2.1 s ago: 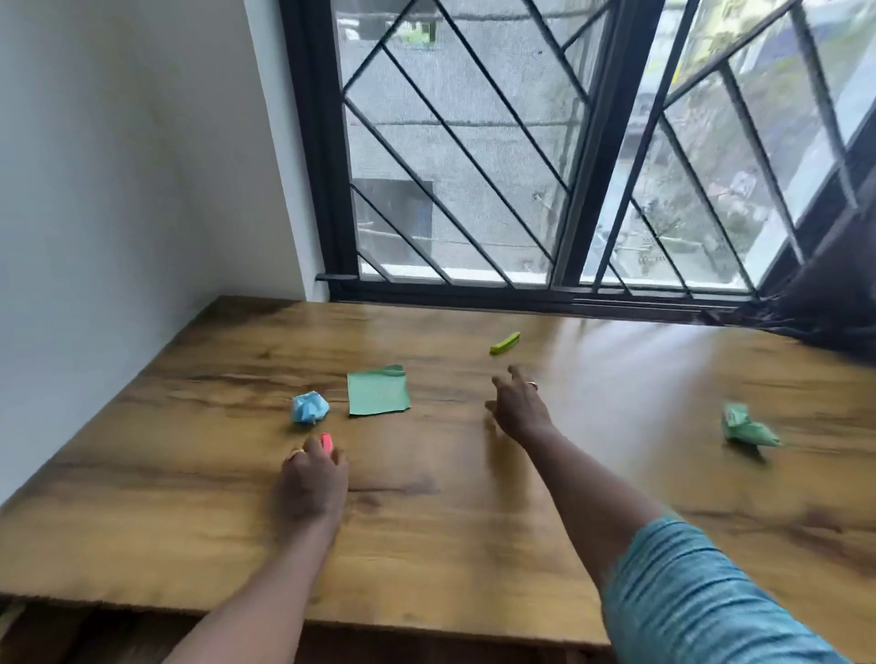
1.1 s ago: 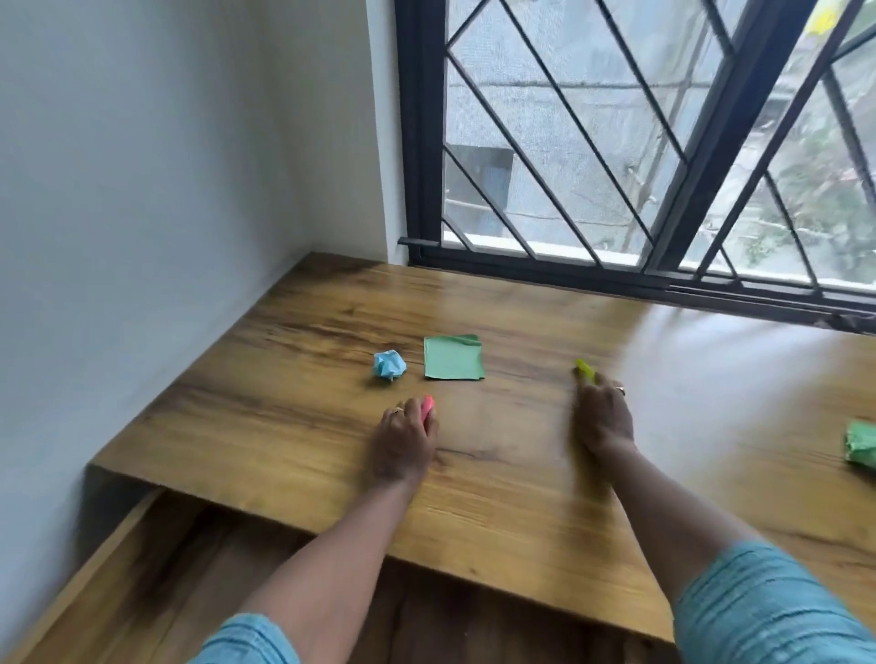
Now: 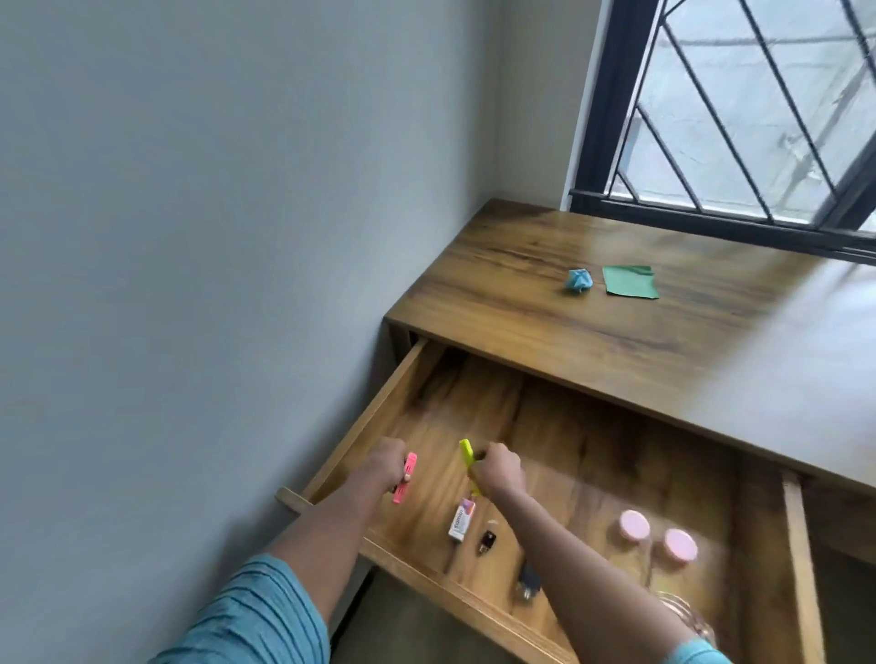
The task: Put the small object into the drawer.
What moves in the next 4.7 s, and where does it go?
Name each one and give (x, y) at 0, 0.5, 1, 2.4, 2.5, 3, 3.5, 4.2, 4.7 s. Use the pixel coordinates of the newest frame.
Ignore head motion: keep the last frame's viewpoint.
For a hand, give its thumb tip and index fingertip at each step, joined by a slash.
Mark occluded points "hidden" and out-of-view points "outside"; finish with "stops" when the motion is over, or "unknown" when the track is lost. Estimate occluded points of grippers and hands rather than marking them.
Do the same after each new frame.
pink clip: (405, 478) (399, 494) stops
lime green clip: (468, 457) (422, 500) stops
green sticky note: (630, 282) (630, 282) (630, 282) (631, 274) (635, 286) (624, 317) (586, 396) (550, 478) (547, 476)
left hand: (405, 473)/(404, 474) (395, 478)/(396, 483) (393, 461)/(391, 461) (626, 280)/(614, 286) (619, 283)/(612, 286) (604, 313)/(598, 314) (570, 385)/(559, 399) unknown
right hand: (477, 469)/(468, 465) (431, 496)/(429, 499) (437, 491)/(431, 495) (647, 286)/(651, 288) (654, 290)/(661, 293) (648, 319)/(651, 331) (611, 407)/(615, 407) (583, 489)/(583, 491) (588, 492)/(588, 495)

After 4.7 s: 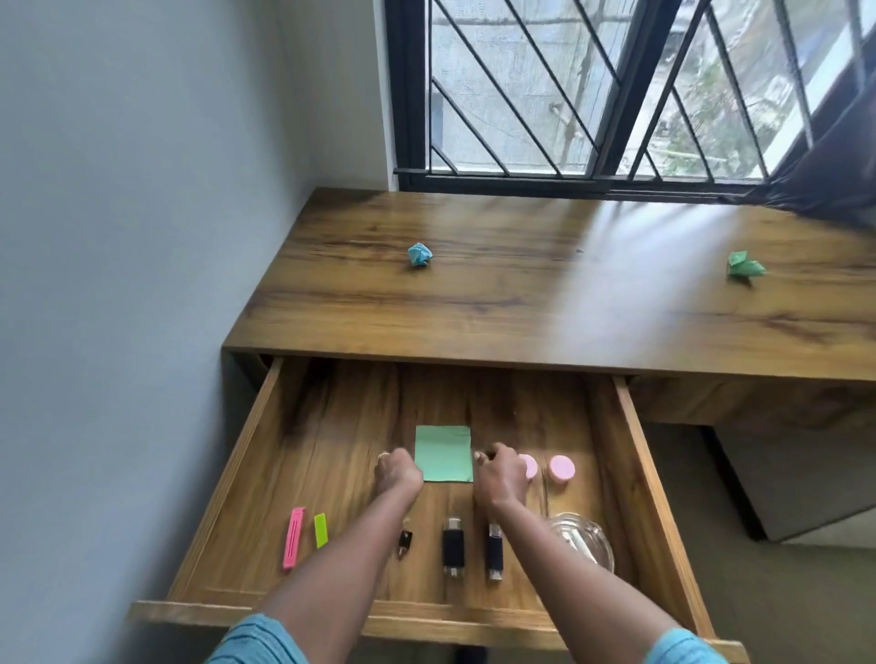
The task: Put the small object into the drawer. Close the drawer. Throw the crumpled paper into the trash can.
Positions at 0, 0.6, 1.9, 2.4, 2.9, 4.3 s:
wooden drawer: (441, 507) (439, 517) (448, 412) (443, 401) (444, 398) hidden
crumpled blue paper: (419, 255) (419, 255) (419, 255) (419, 255) (419, 255) (548, 249)
left hand: (412, 468)/(404, 461) (415, 639)/(418, 609) (426, 395)/(422, 394) (393, 346)/(401, 365) (411, 340)/(402, 358) (550, 254)/(548, 232)
right hand: (481, 454)/(481, 457) (466, 649)/(464, 613) (465, 407)/(545, 424) (466, 373)/(537, 389) (465, 371)/(542, 384) (700, 257)/(715, 244)

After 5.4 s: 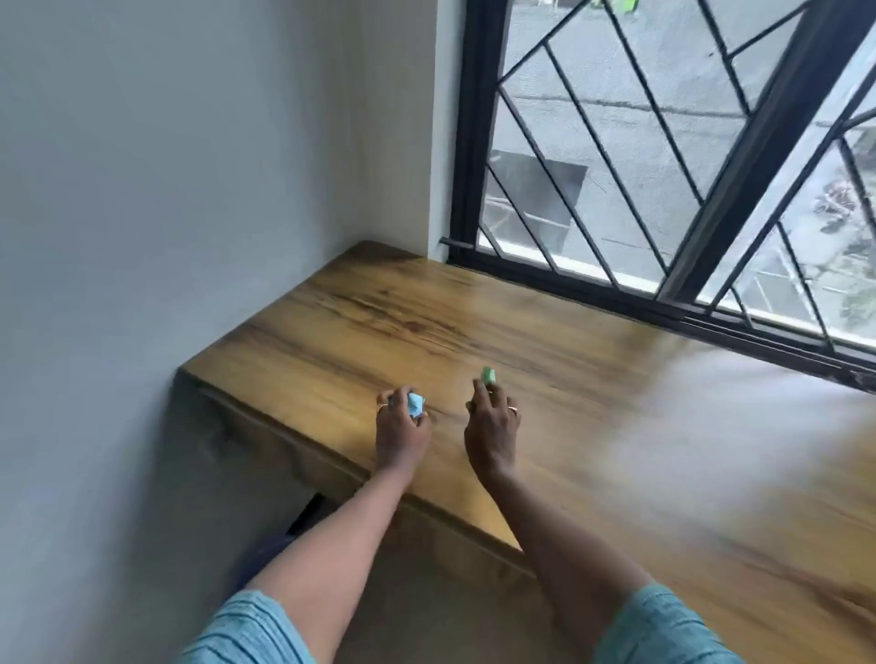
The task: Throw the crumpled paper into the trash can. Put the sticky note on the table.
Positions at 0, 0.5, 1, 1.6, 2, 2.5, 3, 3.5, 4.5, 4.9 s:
crumpled blue paper: (413, 404) (154, 492) (229, 588) hidden hidden hidden hidden hidden hidden hidden
crumpled green paper: (489, 378) (245, 464) (256, 555) (230, 591) hidden hidden hidden hidden hidden hidden
green sticky note: hidden hidden outside outside outside outside outside outside outside (33, 630)
left hand: (423, 413)/(412, 390) (155, 523)/(151, 484) (238, 595)/(224, 596) (232, 628)/(227, 629) outside outside outside outside outside outside
right hand: (476, 410)/(477, 385) (255, 493)/(251, 464) (255, 564)/(258, 567) (265, 607)/(258, 602) outside outside outside outside outside (50, 646)/(65, 611)

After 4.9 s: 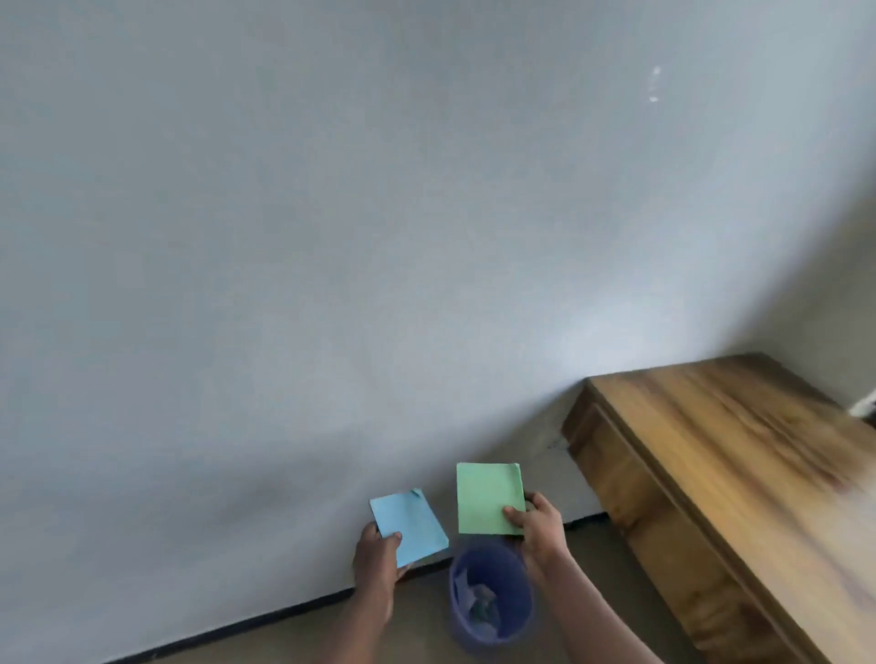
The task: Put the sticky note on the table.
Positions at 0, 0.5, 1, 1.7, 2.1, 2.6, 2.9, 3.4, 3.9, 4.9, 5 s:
blue sticky note: (409, 526) (683, 433) (712, 430) hidden hidden hidden hidden hidden hidden (701, 429) (701, 429)
green sticky note: (490, 498) (773, 492) (791, 500) hidden hidden hidden hidden hidden hidden (789, 497) (789, 497)
yellow sticky note pad: outside outside outside outside outside outside outside outside outside outside (440, 662)
left hand: (395, 544)/(394, 526) (671, 448)/(663, 419) (704, 430)/(675, 404) outside outside unknown
right hand: (505, 520)/(508, 502) (799, 510)/(798, 497) (840, 517)/(826, 510) outside/(491, 642) outside outside outside outside outside outside outside/(446, 662)

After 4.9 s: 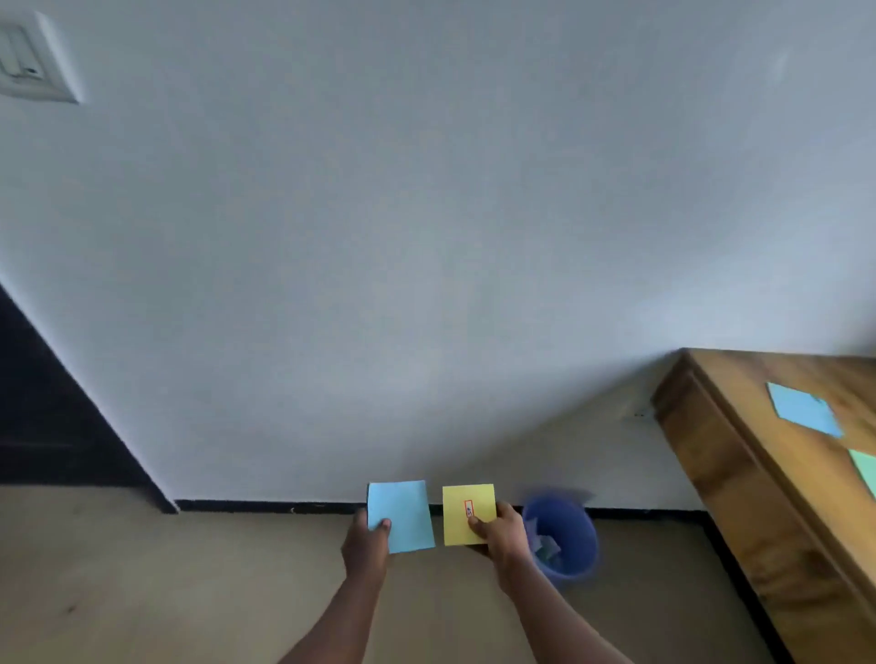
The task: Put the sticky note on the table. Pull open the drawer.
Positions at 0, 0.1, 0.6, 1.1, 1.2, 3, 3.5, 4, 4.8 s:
wooden drawer: (760, 527) (760, 527) (760, 527) (760, 527) (760, 527) (765, 579) (743, 590) (728, 572) (696, 586)
blue sticky note: (401, 515) (457, 486) (743, 449) outside outside outside stops
yellow sticky note pad: (469, 513) (525, 498) (860, 531) outside outside outside stops
left hand: (386, 529)/(383, 519) (442, 496)/(438, 487) (721, 444)/(708, 430) outside outside (735, 521)/(677, 521) (706, 476)/(671, 488) (724, 500)/(731, 497) (635, 495)/(614, 500)
right hand: (470, 524)/(475, 510) (526, 508)/(531, 499) (851, 535)/(865, 540) outside outside unknown

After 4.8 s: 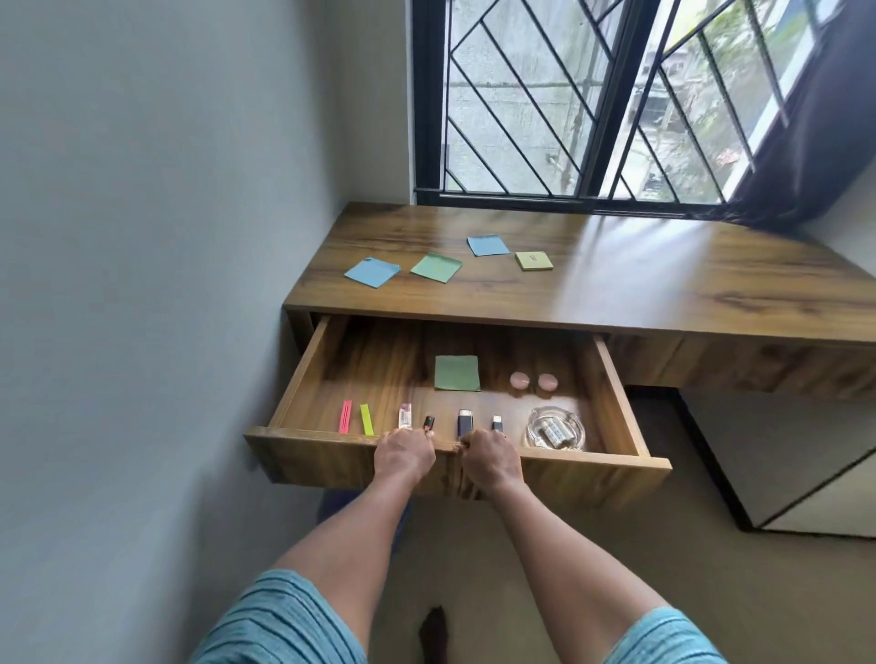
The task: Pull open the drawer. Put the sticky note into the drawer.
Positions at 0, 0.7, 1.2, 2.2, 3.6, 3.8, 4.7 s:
wooden drawer: (456, 413) (459, 434) (439, 457) stops
blue sticky note: (372, 272) (372, 272) (372, 272) (377, 276) (453, 359) (472, 361) (483, 366)
green sticky note: (435, 268) (435, 268) (435, 268) (433, 268) (533, 374) stops
left hand: (429, 430)/(420, 449) (419, 478)/(414, 496) (377, 375)/(378, 395) (389, 272)/(351, 262) (439, 355)/(437, 353) (460, 361)/(454, 357) (479, 340)/(483, 336)
right hand: (467, 440)/(460, 449) (459, 475)/(464, 479) (447, 381)/(457, 392) (436, 274)/(454, 257) (552, 383)/(556, 376) (558, 375)/(563, 369) (555, 354)/(556, 351)

